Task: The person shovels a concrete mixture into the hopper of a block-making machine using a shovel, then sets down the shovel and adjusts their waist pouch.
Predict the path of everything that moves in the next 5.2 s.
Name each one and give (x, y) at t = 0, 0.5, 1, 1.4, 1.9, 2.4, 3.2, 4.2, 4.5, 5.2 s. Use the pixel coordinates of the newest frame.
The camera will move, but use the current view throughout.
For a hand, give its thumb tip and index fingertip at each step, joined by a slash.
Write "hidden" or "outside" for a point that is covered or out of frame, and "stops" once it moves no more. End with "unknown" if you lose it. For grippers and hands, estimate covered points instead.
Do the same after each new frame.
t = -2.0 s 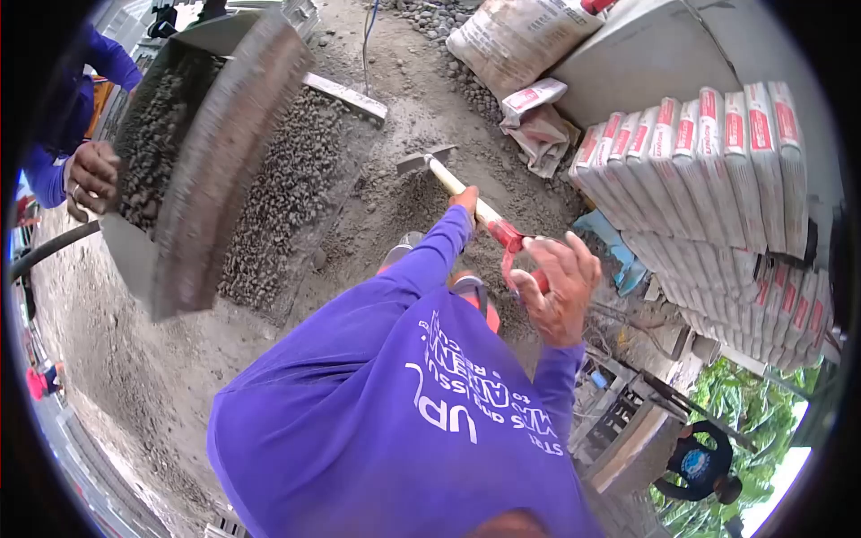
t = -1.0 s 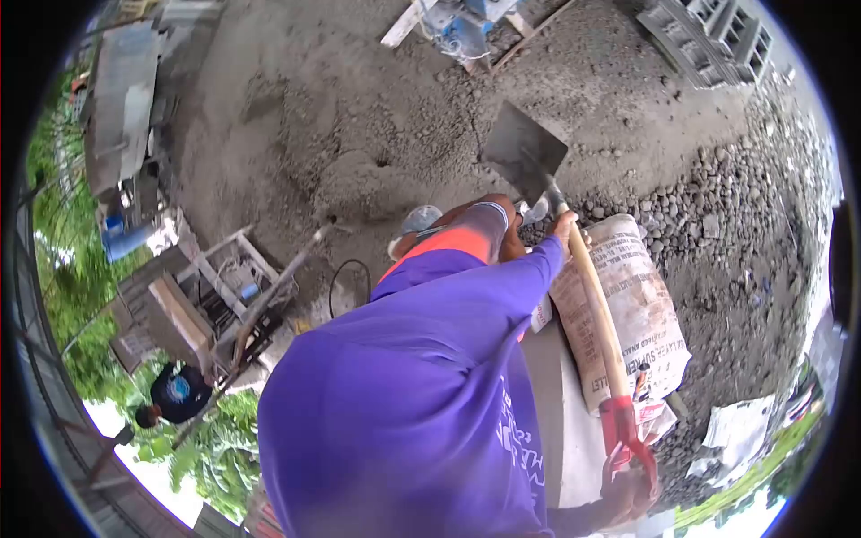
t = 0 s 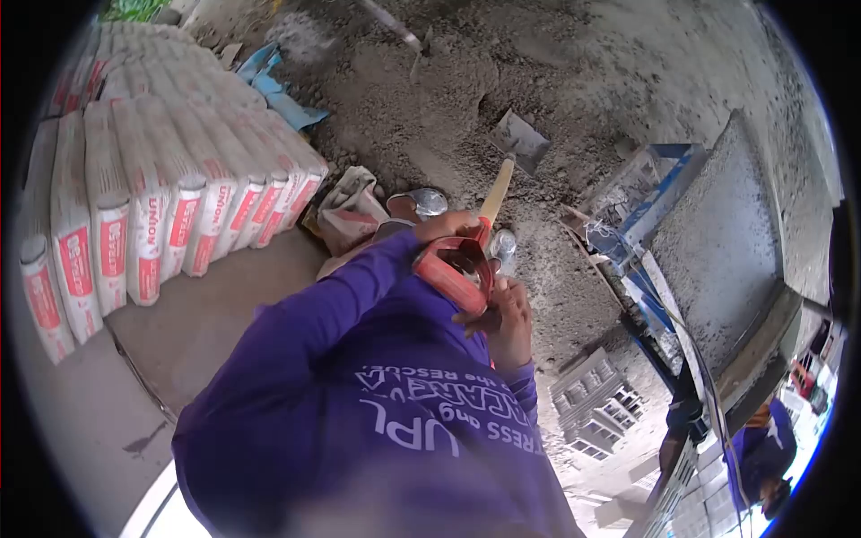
shovel with wooden shaft and red D-handle: (491, 208) (453, 263) (416, 353) (446, 208) (466, 193) (433, 308) (452, 251) (439, 323) (471, 235) (434, 316)
left hand: (475, 221)/(481, 240) (408, 352)/(414, 344) (378, 494)/(395, 486) (394, 331)/(414, 335) (436, 296)/(441, 301) (398, 440)/(417, 432) (402, 382)/(423, 380) (381, 420)/(397, 422) (413, 326)/(429, 330) (359, 410)/(377, 411)
right hand: (510, 284)/(495, 281) (482, 217)/(467, 225) (403, 331)/(408, 335) (441, 188)/(443, 188) (473, 144)/(478, 145) (424, 284)/(430, 285) (447, 219)/(451, 219) (441, 295)/(443, 296) (476, 199)/(480, 200) (441, 284)/(443, 288)

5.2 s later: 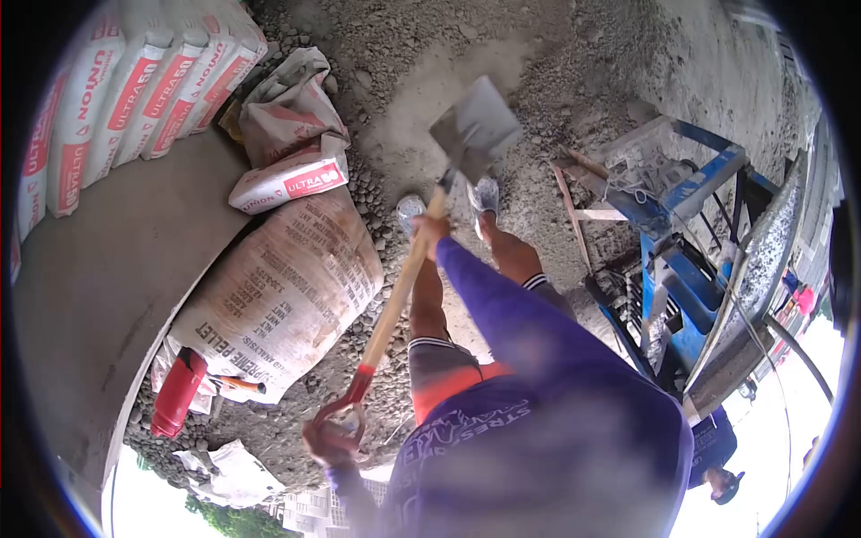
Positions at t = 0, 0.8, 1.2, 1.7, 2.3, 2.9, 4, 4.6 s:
shovel with wooden shaft and red D-handle: (409, 272) (563, 146) (513, 122) (343, 216) (504, 50) (394, 258) (491, 21) (378, 190)
left hand: (302, 422)/(329, 421) (462, 237)/(484, 255) (346, 334)/(380, 342) (260, 446)/(287, 434) (385, 266)/(383, 271) (363, 462)/(388, 448) (372, 281)/(379, 270) (284, 388)/(318, 359)
right hand: (413, 220)/(416, 226) (565, 114)/(567, 118) (519, 75)/(521, 81) (336, 172)/(338, 176) (496, 17)/(500, 20) (379, 211)/(384, 211) outside (375, 151)/(378, 151)

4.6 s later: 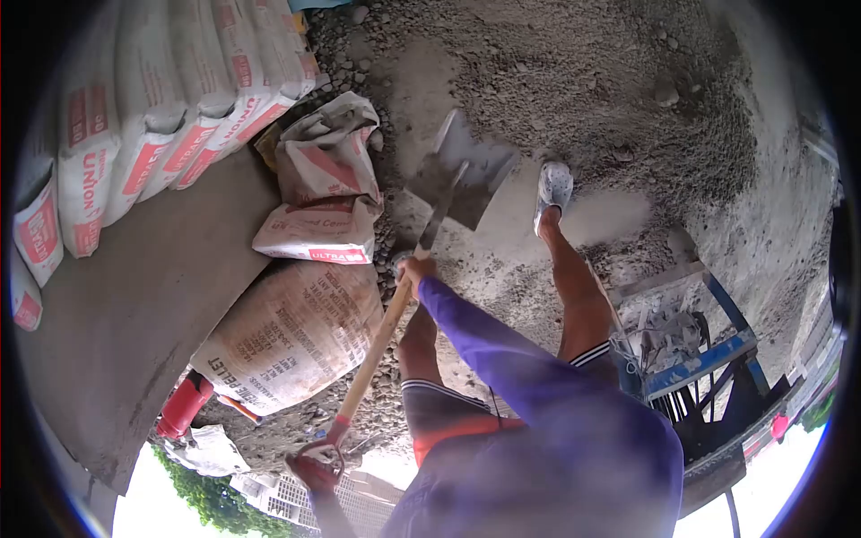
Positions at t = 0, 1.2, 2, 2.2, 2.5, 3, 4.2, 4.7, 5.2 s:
shovel with wooden shaft and red D-handle: (394, 312) (387, 326) (599, 257) (674, 235) (552, 181) (256, 287) (357, 277) (360, 57) (424, 59)
left hand: (286, 453)/(316, 439) (273, 471)/(296, 464) (400, 444)/(439, 433) (460, 458)/(461, 438) (278, 420)/(305, 403) (167, 485)/(196, 475) (280, 473)/(310, 474) (281, 242)/(316, 242) (240, 352)/(259, 338)
right hand: (401, 261)/(404, 263) (397, 256)/(403, 260) (599, 184)/(601, 188) (678, 150)/(683, 161) (628, 55)/(625, 57) (259, 224)/(261, 230) (358, 218)/(363, 221) (362, 28)/(366, 30) outside

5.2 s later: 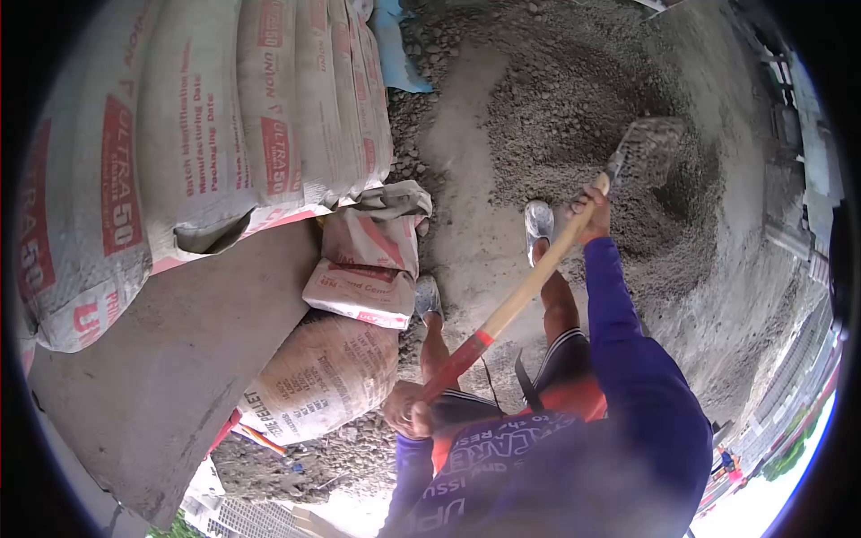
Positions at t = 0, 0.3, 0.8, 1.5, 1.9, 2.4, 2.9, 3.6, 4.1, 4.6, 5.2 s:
shovel with wooden shaft and red D-handle: (554, 256) (443, 324) (507, 182) (593, 277) (400, 357) (564, 226) (655, 272) (570, 244) (624, 313) (545, 311) (467, 140)
left hand: (424, 403)/(421, 393) (332, 457)/(349, 455) (413, 300)/(435, 316) (457, 408)/(444, 403) (287, 491)/(316, 487) (451, 355)/(464, 362) (521, 419)/(512, 409) (474, 321)/(480, 339) (499, 433)/(487, 432) (363, 439)/(389, 437) (420, 285)/(450, 294)
right hand: (586, 187)/(590, 195) (450, 270)/(453, 271) (497, 140)/(499, 144) (617, 212)/(616, 213) (402, 317)/(404, 320) (561, 181)/(562, 184) (672, 213)/(670, 216) (564, 209)/(565, 212) (631, 262)/(630, 266) (575, 236)/(575, 236) (450, 119)/(453, 120)

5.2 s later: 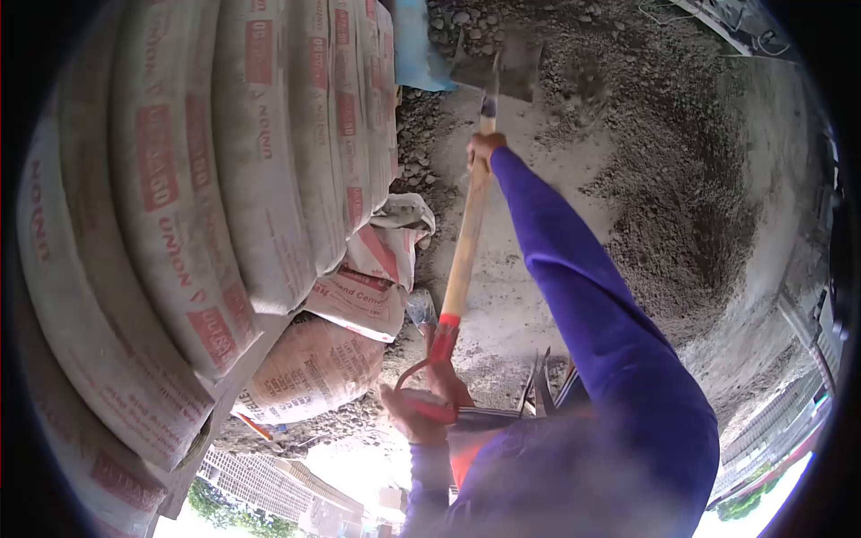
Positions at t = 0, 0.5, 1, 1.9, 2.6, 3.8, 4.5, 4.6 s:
shovel with wooden shaft and red D-handle: (474, 204) (537, 280) (414, 364) (607, 367) (614, 214) (440, 363) (614, 299) (629, 336)
left hand: (384, 393)/(414, 399) (380, 434)/(396, 423) (314, 491)/(330, 489) (413, 480)/(417, 456) (493, 332)/(509, 346) (299, 472)/(324, 466) (432, 398)/(455, 398) (440, 446)/(453, 437)
right hand: (466, 148)/(469, 151) (569, 191)/(569, 199) (418, 318)/(421, 321) (651, 293)/(650, 297) (608, 161)/(609, 166) (451, 306)/(454, 309) (628, 250)/(629, 254) (651, 286)/(649, 290)

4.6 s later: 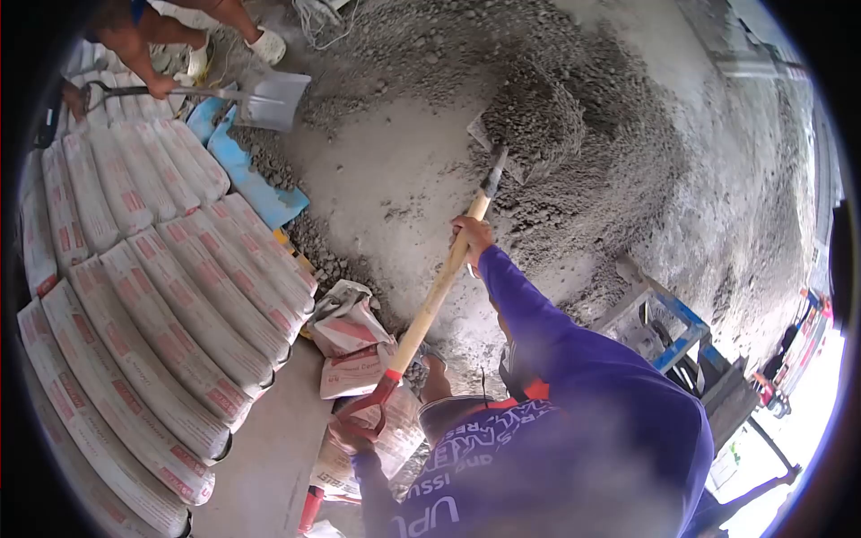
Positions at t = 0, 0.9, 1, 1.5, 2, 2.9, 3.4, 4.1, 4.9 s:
shovel with wooden shaft and red D-handle: (447, 274) (408, 424) (412, 419) (516, 367) (525, 434) (791, 453) hidden (824, 257) (806, 212)
left hand: (329, 416)/(354, 413) (333, 517)/(343, 518) (352, 507)/(346, 508) (440, 460)/(455, 457) (409, 531)/(422, 524) unknown
right hand: (456, 220)/(460, 223) (408, 382)/(409, 387) (413, 383)/(413, 387) (516, 323)/(516, 326) (544, 344)/(540, 346) (803, 378)/(787, 383) (775, 311)/(771, 303) (813, 270)/(809, 264) (823, 248)/(824, 243)

